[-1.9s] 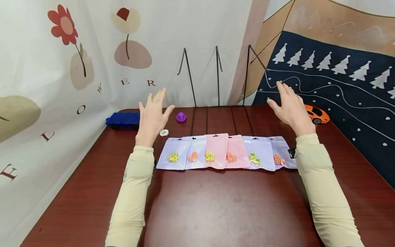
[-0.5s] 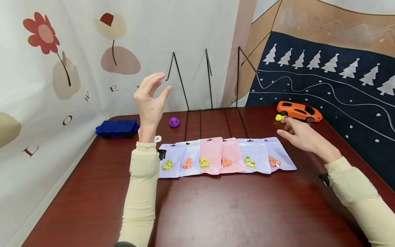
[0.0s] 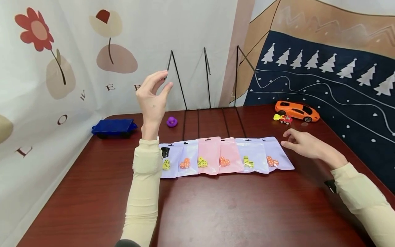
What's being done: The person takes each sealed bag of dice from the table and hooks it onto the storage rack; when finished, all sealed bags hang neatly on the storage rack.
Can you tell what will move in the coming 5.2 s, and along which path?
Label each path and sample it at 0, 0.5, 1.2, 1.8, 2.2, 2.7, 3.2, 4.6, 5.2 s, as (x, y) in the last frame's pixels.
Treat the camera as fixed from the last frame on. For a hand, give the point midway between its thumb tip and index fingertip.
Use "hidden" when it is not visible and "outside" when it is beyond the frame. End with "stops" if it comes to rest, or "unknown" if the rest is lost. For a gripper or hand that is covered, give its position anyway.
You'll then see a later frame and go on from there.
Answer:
lavender bag of orange dice: (275, 154) (274, 154) (273, 152) (273, 145) (270, 131) (270, 119) (260, 106) (255, 96) (253, 94)
right hand: (277, 140) (277, 156) (280, 159) (282, 149) (279, 138) (280, 128) (274, 120) (265, 110) (262, 108)

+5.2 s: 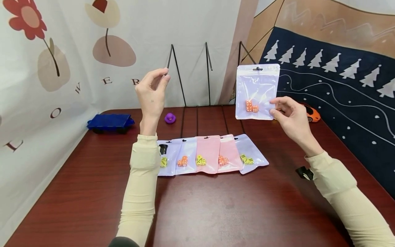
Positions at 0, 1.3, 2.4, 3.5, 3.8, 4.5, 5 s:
lavender bag of orange dice: (257, 92) (250, 85) (246, 79) (240, 75) (238, 72) (237, 69) (238, 67)
right hand: (266, 107) (257, 98) (251, 92) (247, 87) (244, 85) (242, 82) (244, 78)

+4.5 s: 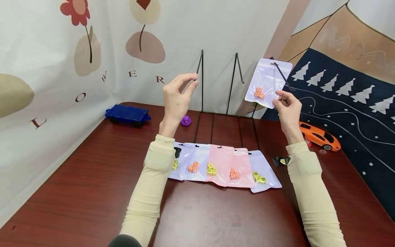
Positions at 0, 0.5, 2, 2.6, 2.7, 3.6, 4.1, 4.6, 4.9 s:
right hand: (269, 97) (272, 93) (282, 91) (281, 98) (282, 100) (273, 124) (267, 141) (267, 157) (269, 162)

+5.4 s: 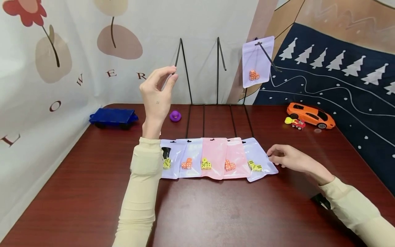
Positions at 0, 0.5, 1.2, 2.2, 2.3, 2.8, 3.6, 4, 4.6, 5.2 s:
lavender bag of yellow dice: (258, 159) (258, 159) (258, 158) (261, 125) (262, 123) (271, 111) (277, 100) (278, 98) (274, 96) (269, 91)
right hand: (262, 158) (262, 161) (263, 158) (274, 133) (275, 132) (284, 124) (287, 114) (287, 112) (282, 110) (276, 104)

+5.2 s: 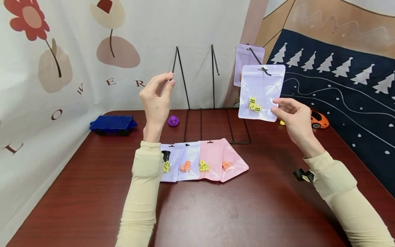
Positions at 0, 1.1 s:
lavender bag of yellow dice: (261, 93) (254, 84)
right hand: (268, 105) (258, 95)

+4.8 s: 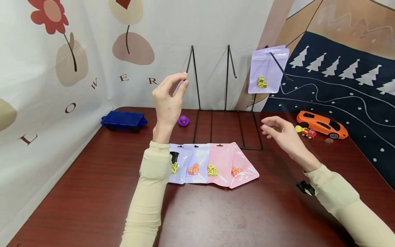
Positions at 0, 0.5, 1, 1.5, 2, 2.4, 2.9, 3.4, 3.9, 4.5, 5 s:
pink bag of orange dice: (241, 166) (241, 166) (241, 166) (241, 166) (245, 165) (243, 156) (245, 142) (241, 136) (236, 129) (238, 107) (242, 100)
right hand: (257, 124) (246, 150) (249, 162) (249, 169) (251, 166) (252, 160) (254, 151) (253, 146) (251, 140) (252, 123) (253, 117)

